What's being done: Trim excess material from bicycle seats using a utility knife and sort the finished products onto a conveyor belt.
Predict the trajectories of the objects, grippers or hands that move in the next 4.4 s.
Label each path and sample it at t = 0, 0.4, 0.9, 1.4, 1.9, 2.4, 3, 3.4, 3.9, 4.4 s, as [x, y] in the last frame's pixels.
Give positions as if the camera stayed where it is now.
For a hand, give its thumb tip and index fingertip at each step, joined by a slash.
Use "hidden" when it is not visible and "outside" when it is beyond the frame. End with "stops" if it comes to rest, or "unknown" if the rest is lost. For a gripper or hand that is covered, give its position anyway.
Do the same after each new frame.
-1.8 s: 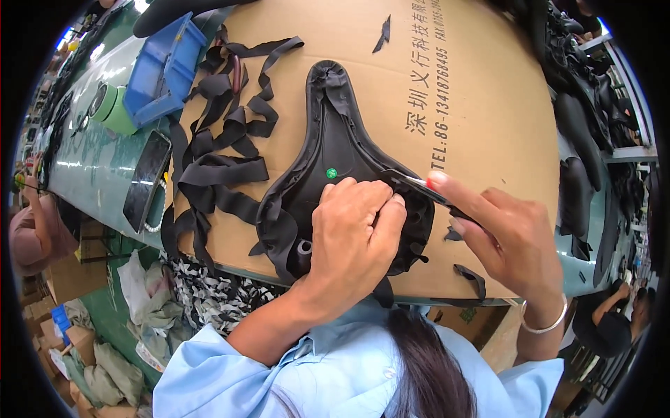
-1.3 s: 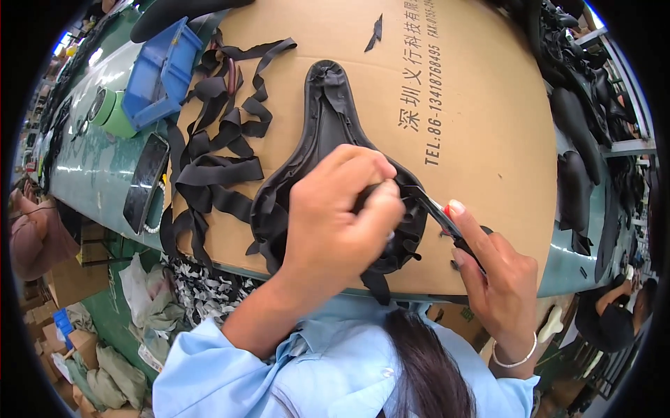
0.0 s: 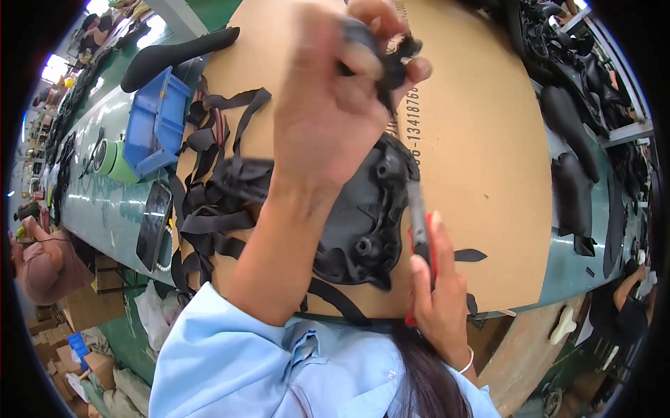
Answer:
red utility knife: [422, 246] [424, 234] [411, 282] [421, 255] [465, 214] [436, 268] [429, 279] [428, 304] [376, 208] [381, 204]
black bicycle seat with green sticker: [345, 209] [318, 213] [325, 205] [326, 199] [359, 260] [335, 285] [342, 301] [325, 301] [306, 260] [356, 254]
black strip of excess cover material: [382, 57] [356, 116] [343, 123] [323, 117] [295, 201] [356, 216] [360, 254] [241, 212] [225, 225] [312, 227]
left hand: [336, 12]/[373, 43] [373, 189]/[364, 182] [353, 101]/[339, 111] [337, 98]/[343, 119] [256, 164]/[315, 167] [343, 207]/[332, 181] [356, 236]/[344, 224] [254, 188]/[246, 200] [192, 168]/[232, 196] [340, 206]/[343, 194]
right hand: [411, 266]/[433, 219] [428, 250]/[425, 207] [408, 294]/[422, 250] [421, 270]/[428, 227] [465, 228]/[451, 188] [452, 302]/[442, 251] [442, 309]/[441, 262] [428, 325]/[440, 280] [399, 247]/[387, 196] [390, 218]/[402, 179]

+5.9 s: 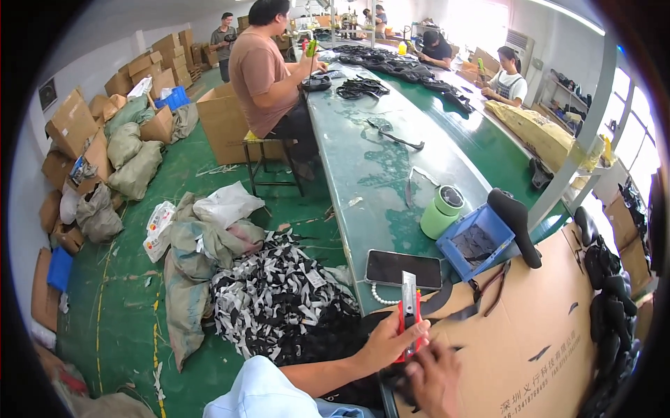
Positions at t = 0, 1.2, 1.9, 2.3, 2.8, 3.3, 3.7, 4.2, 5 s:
red utility knife: [409, 319] [459, 369] [451, 378] [452, 375] [440, 367] [436, 352] [475, 377] [492, 364] [509, 356]
red-handled cutting pliers: [490, 287] [515, 360] [478, 393] [475, 392] [478, 381] [498, 282] [492, 310] stops
left hand: [424, 326]/[424, 326] [463, 377]/[466, 364] [450, 389]/[450, 376] [452, 385]/[453, 373] [443, 371]/[448, 371] [443, 353]/[444, 349] [481, 377]/[482, 365] [482, 367]/[498, 349] [592, 391]/[587, 377]
right hand: [424, 358]/[434, 340] [503, 373]/[500, 376] [466, 407]/[478, 396] [461, 410]/[469, 405] [467, 401]/[455, 406] [492, 301]/[498, 298] [520, 370]/[524, 364] outside unknown

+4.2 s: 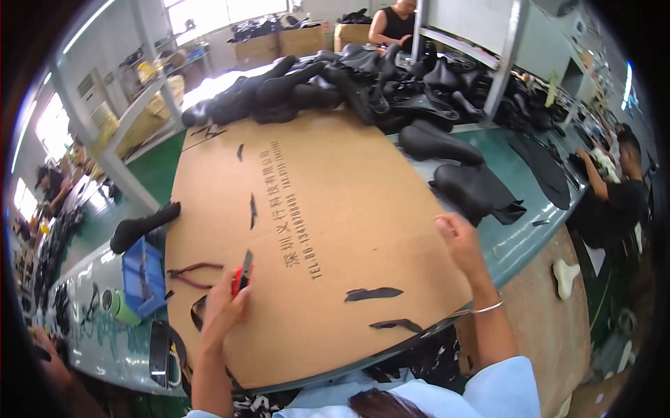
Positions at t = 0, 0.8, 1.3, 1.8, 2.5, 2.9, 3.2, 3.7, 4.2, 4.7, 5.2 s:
red utility knife: [241, 280] [255, 229] stops
black bicycle seat: hidden [336, 97] [334, 125] [343, 127] [343, 127] hidden hidden hidden hidden hidden hidden
black bicycle seat: hidden [377, 103] [388, 123] [352, 146] [352, 146] [352, 146] [352, 146] [352, 146] hidden hidden hidden
black bicycle seat: hidden [433, 105] [444, 184] [414, 240] stops
black bicycle seat: hidden hidden [352, 61] [352, 61] [326, 74] [349, 112] [349, 112] hidden hidden hidden hidden
black bicycle seat: hidden hidden [476, 87] [434, 96] [415, 99] [431, 116] hidden hidden hidden hidden hidden
black bicycle seat: hidden hidden hidden hidden [453, 77] [453, 77] [456, 79] [449, 64] stops
left hand: [246, 288]/[233, 268] [364, 107]/[346, 116] [343, 129]/[344, 143] [354, 73]/[348, 85] [329, 77]/[302, 86] [392, 50]/[379, 57] [459, 107]/[447, 88] [386, 60]/[374, 53] [482, 119]/[488, 110] [466, 89]/[466, 87] [485, 129]/[494, 121]
right hand: [442, 220]/[441, 219] [446, 109]/[455, 117] [451, 124]/[442, 115] [437, 98]/[447, 101] [427, 104]/[421, 109] [463, 102]/[458, 88] [474, 101]/[472, 97] [485, 99]/[480, 83] [527, 134]/[535, 132] [532, 134]/[536, 125] [499, 76]/[491, 76]

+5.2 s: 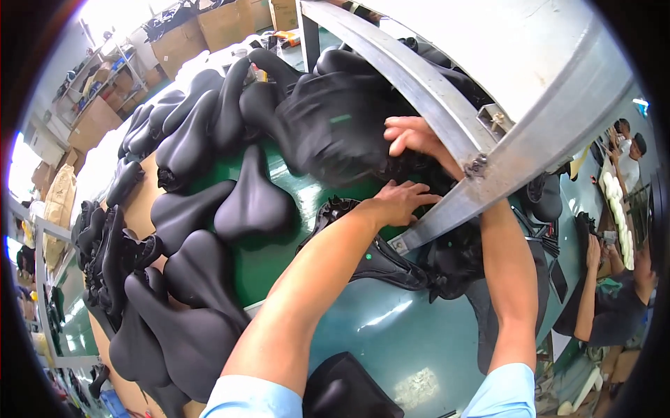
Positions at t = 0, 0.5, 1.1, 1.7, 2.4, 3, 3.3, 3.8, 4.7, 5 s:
black bicycle seat: [335, 125] [139, 179] stops
black bicycle seat: hidden hidden hidden [544, 200] [405, 327] [356, 322] stops
black bicycle seat: hidden hidden [356, 128] [368, 108] [345, 141] [341, 146] [334, 150] [314, 159] hidden hidden
black bicycle seat: hidden hidden hidden hidden hidden hidden hidden hidden [294, 158] [318, 146]
left hand: [408, 223]/[434, 201] [419, 208]/[429, 191] [358, 218]/[369, 185] [378, 173]/[381, 140] [218, 145]/[206, 135] [283, 130]/[266, 130] [276, 129]/[269, 129] [255, 141]/[253, 134] [184, 170]/[182, 157] [331, 172]/[317, 131]
right hand: [457, 136]/[437, 120] [470, 163]/[469, 147] [481, 188]/[468, 179] [562, 194]/[555, 186] [337, 399]/[326, 391] [433, 136]/[441, 131] [415, 140]/[411, 149] [350, 181]/[352, 175] [399, 137]/[421, 155] [396, 138]/[408, 152]

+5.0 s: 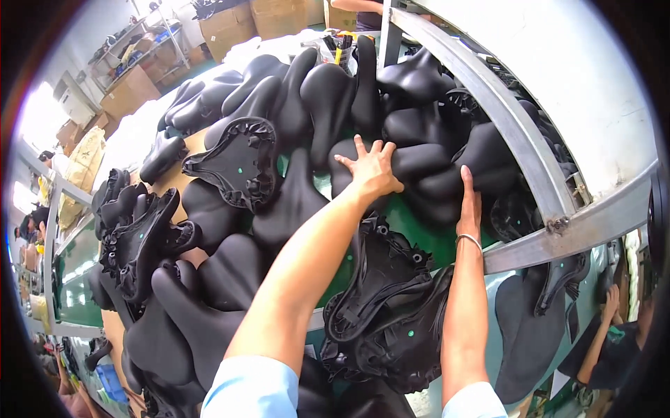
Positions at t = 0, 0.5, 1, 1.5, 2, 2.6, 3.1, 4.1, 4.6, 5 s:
black bicycle seat: [393, 165] [51, 217] hidden hidden hidden hidden hidden hidden hidden hidden
black bicycle seat: [445, 193] [131, 242] hidden hidden hidden hidden hidden hidden hidden hidden
black bicycle seat: [417, 125] [417, 125] [417, 125] [374, 134] [68, 254] [117, 254] hidden hidden hidden hidden
black bicycle seat: hidden hidden [461, 136] [447, 126] [125, 250] [161, 240] hidden hidden hidden hidden
black bicycle seat: hidden hidden hidden hidden [381, 171] [375, 161] [288, 208] hidden hidden hidden
black bicycle seat: hidden hidden hidden hidden [483, 167] [450, 156] [382, 188] hidden hidden hidden
black bicycle seat: hidden hidden hidden hidden hidden hidden hidden [465, 238] [434, 219] [364, 190]
black bicycle seat: hidden hidden hidden hidden hidden hidden hidden [539, 267] [511, 252] [526, 255]
left hand: [399, 192]/[390, 148] [97, 219]/[105, 200] [298, 140]/[289, 140] [371, 143]/[373, 150] [54, 267]/[69, 257] [397, 175]/[372, 193] [305, 216]/[327, 212] [428, 204]/[397, 182] [440, 218]/[419, 209] [337, 178]/[312, 170]
right hand: [466, 171]/[467, 183] [147, 343]/[144, 275] [455, 145]/[489, 161] [429, 147]/[454, 139] [148, 289]/[166, 242] [449, 170]/[459, 175] [395, 206]/[386, 212] [532, 286]/[553, 282] [543, 223]/[536, 218] [514, 214]/[526, 197]

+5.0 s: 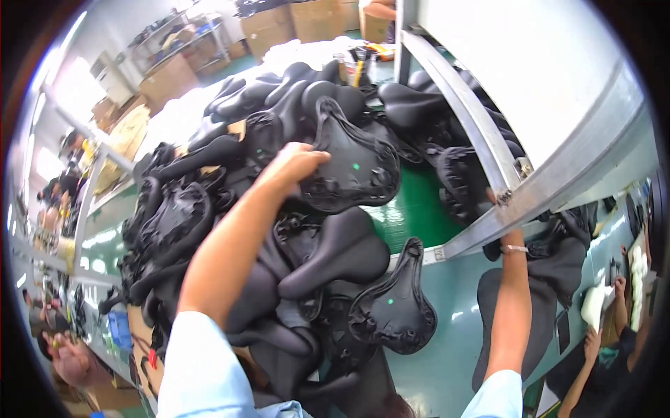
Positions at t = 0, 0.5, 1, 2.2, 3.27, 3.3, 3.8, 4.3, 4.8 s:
black bicycle seat: [351, 167] [119, 254] [124, 265] [133, 242] [133, 242] [133, 242] hidden hidden hidden
black bicycle seat: [502, 242] [497, 326] [191, 301] hidden hidden hidden hidden hidden hidden
black bicycle seat: hidden hidden hidden [267, 303] [254, 301] [255, 297] [87, 211] [123, 220] [121, 218]
black bicycle seat: hidden hidden hidden hidden [442, 144] [431, 145] [401, 140] [406, 154] [371, 180]
left hand: [331, 157]/[316, 152] [106, 260]/[112, 255] [106, 269]/[106, 262] [230, 291]/[233, 265] [202, 320]/[178, 302] [201, 324]/[175, 301] [68, 255]/[75, 245] [102, 241]/[114, 248] [104, 243]/[97, 245]
right hand: [492, 203]/[505, 189] [509, 335]/[503, 327] [448, 315]/[473, 303] [407, 188]/[440, 167] [425, 135]/[445, 140] [421, 137]/[440, 142] [402, 150]/[402, 155] [408, 148]/[433, 151] [410, 196]/[411, 204]

